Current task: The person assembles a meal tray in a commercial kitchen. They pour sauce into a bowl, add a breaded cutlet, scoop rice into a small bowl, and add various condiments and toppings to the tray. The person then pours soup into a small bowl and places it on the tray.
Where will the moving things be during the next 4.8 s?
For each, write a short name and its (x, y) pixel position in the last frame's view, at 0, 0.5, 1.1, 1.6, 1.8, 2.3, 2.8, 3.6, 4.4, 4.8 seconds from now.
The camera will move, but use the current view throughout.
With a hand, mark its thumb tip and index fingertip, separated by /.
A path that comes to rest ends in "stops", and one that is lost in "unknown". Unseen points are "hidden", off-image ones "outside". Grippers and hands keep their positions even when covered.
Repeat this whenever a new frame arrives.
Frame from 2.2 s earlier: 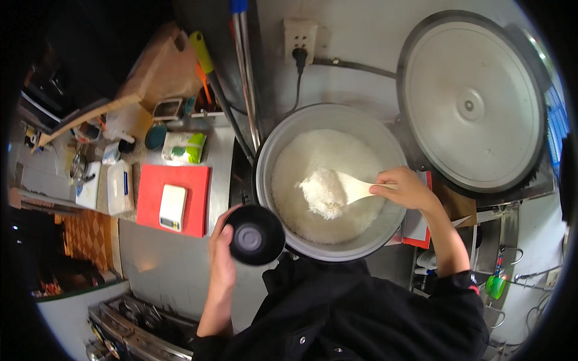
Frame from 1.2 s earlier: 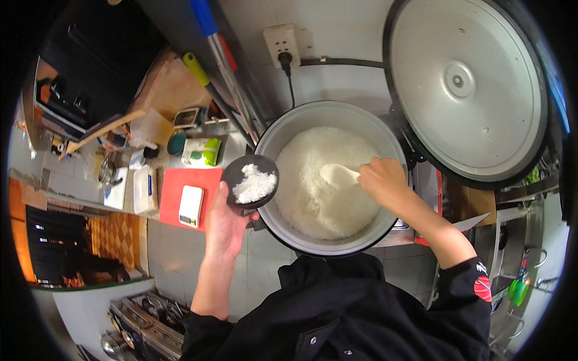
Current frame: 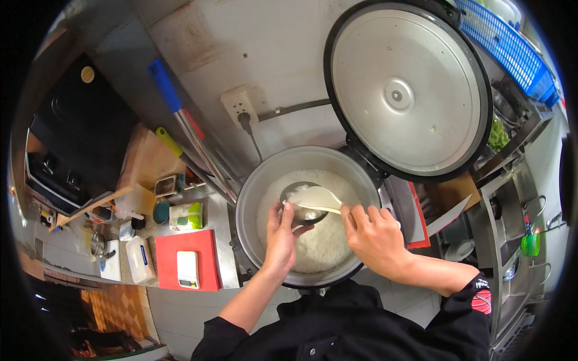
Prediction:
small black rice bowl: (303, 204) (308, 212) (275, 246) (278, 269) (283, 273) (336, 239) (310, 234) (221, 340) (122, 321) (105, 333)
white plastic rice paddle: (327, 202) (322, 211) (280, 285) (261, 331) (282, 345) (376, 257) (404, 234) (354, 288) hidden hidden
left hand: (288, 203)/(287, 198) (292, 225)/(282, 213) (278, 262)/(252, 244) (262, 276)/(262, 249) (267, 279)/(267, 250) (317, 254)/(296, 229) (281, 252)/(282, 238) (210, 354)/(216, 339) (125, 321)/(127, 312) (109, 340)/(111, 336)
right hand: (357, 227)/(351, 208) (363, 241)/(351, 217) (355, 291)/(338, 270) (354, 299)/(344, 288) (378, 306)/(377, 288) (402, 276)/(398, 253) (401, 256)/(404, 249) (401, 23)/(387, 26) (144, 251)/(148, 246) (98, 315)/(101, 314)

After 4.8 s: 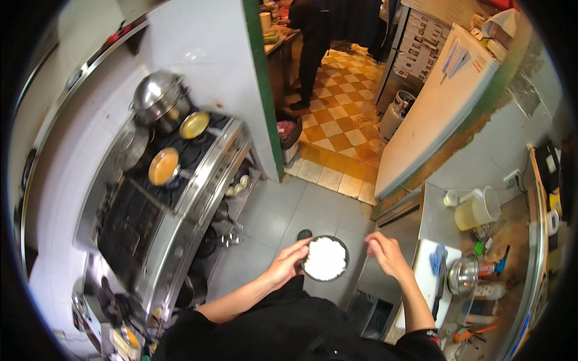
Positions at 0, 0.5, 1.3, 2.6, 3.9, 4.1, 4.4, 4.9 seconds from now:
small black rice bowl: (325, 258) (339, 77) (342, 20) (291, 25) stops
metal seasoning shaker: hidden hidden hidden hidden (220, 59) (224, 33) outside outside
left hand: (305, 247)/(314, 238) (326, 71)/(330, 73) (335, 23)/(338, 26) (289, 11)/(287, 12) (350, 40)/(353, 43) (353, 39)/(357, 43) (356, 49)/(357, 51) (248, 2)/(244, 5)
right hand: (373, 239)/(371, 241) (377, 129)/(381, 128) (346, 22)/(338, 14) (303, 15)/(300, 16) (219, 59)/(213, 59) (226, 33)/(220, 33) outside outside

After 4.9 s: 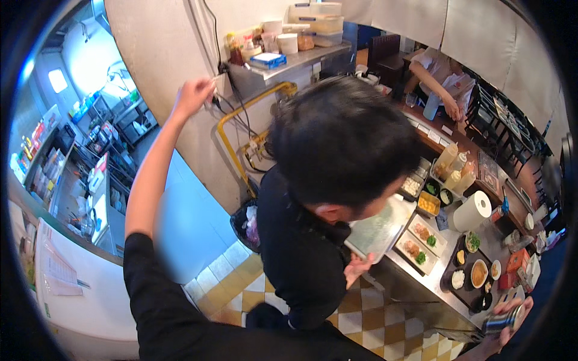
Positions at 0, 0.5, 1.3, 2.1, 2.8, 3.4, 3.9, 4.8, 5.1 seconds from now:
metal seasoning shaker: (504, 321) (217, 297) (353, 180) (399, 233) (397, 354) outside (481, 299) (462, 273) (463, 274)
white plastic tub of seaweed: (273, 29) (273, 29) (268, 29) (343, 42) (371, 292) (295, 300) (286, 360) outside outside
round white labelled tub lid: (272, 22) (272, 22) (267, 22) (332, 26) (375, 294) (324, 340) (292, 360) outside outside
left hand: (214, 87)/(212, 89) (248, 44)/(246, 41) (274, 27)/(257, 22) (334, 33)/(344, 28) (362, 296)/(391, 286) (290, 312)/(307, 288) outside/(287, 350) outside outside
right hand: (505, 334)/(525, 298) (203, 308)/(213, 252) (336, 173)/(362, 163) (387, 225)/(415, 216) (385, 353)/(417, 339) outside (479, 305)/(489, 291) (466, 276)/(459, 271) (468, 278)/(463, 270)

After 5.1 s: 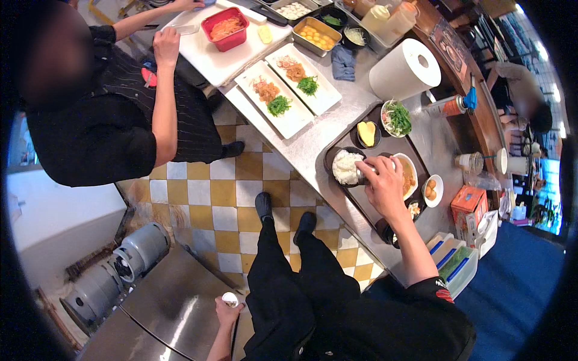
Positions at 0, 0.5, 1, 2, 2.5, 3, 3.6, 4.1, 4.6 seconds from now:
metal seasoning shaker: (368, 170) (368, 168) (378, 177) (439, 134) stops
white plastic tub of seaweed: (233, 301) (208, 257) (237, 234) (408, 248) (301, 213) (327, 204) (350, 187) (307, 173) (302, 184)
round white labelled tub lid: (229, 300) (201, 255) (227, 231) (411, 243) (295, 177) (318, 180) (334, 171) (283, 168) (280, 173)
left hand: (243, 305)/(223, 298) (213, 265)/(194, 248) (239, 245)/(222, 217) (410, 261)/(421, 224) (288, 167)/(317, 179) (327, 183)/(337, 174) (337, 160)/(352, 164) (281, 156)/(297, 151) (280, 161)/(297, 162)
right hand: (374, 182)/(363, 161) (366, 186)/(359, 163) (369, 188)/(386, 168) (383, 263)/(423, 195) (293, 225)/(346, 186) (326, 216)/(331, 209) (374, 191)/(376, 181) (356, 173)/(354, 167) (355, 175)/(354, 168)

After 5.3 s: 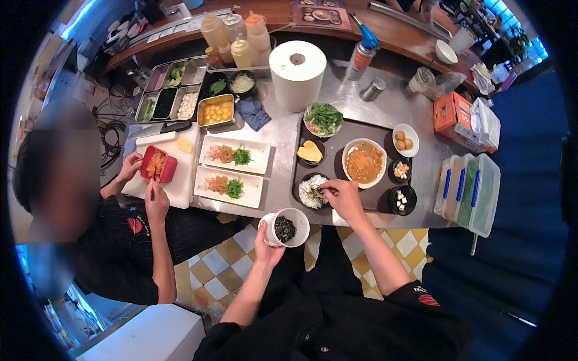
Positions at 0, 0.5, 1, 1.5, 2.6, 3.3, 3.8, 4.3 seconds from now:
white plastic tub of seaweed: (288, 227) (286, 232) (312, 229) (305, 232) (311, 229) (324, 224) (374, 211) (415, 215)
round white labelled tub lid: (268, 227) (262, 224) hidden hidden hidden hidden (338, 204) (372, 212)
left hand: (263, 219)/(279, 212) (267, 221)/(286, 211) (291, 215)/(309, 205) (285, 218)/(304, 208) (289, 225)/(307, 211) (301, 229)/(321, 216) (403, 237)/(381, 185) (452, 228)/(459, 191)
right hand: (326, 190)/(323, 186) (411, 152)/(408, 147) (407, 140)/(406, 136) (411, 142)/(408, 138) (410, 142)/(409, 136) (398, 167)/(397, 142) (377, 247)/(383, 198) (416, 236)/(431, 188)

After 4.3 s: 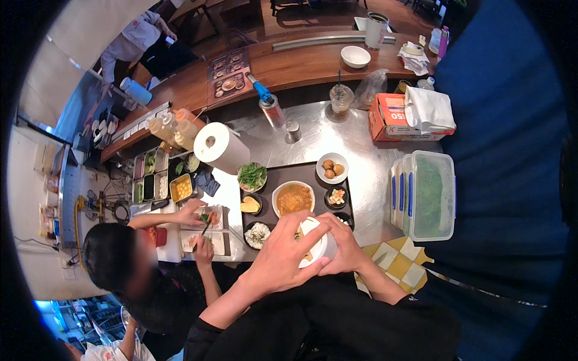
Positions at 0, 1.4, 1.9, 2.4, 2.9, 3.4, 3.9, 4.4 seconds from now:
white plastic tub of seaweed: (322, 244) (366, 139) stops
round white labelled tub lid: (309, 242) (368, 135) stops
mayonnaise squeeze bottle: (182, 139) (182, 139) (190, 142) (156, 196) (312, 295) (421, 311) (372, 263) (343, 192)
left hand: (326, 258)/(327, 224) (250, 341)/(250, 341) (179, 243)/(178, 246) (194, 303)/(199, 297) (316, 320)/(309, 278) (322, 263)/(325, 246) (301, 268)/(305, 258) (302, 243)/(303, 237)
right hand: (314, 265)/(312, 222) (201, 186)/(205, 174) (188, 149)/(192, 132) (166, 210)/(160, 177) (299, 300)/(351, 251) (444, 286)/(454, 281) (376, 247)/(366, 234) (343, 176)/(330, 188)

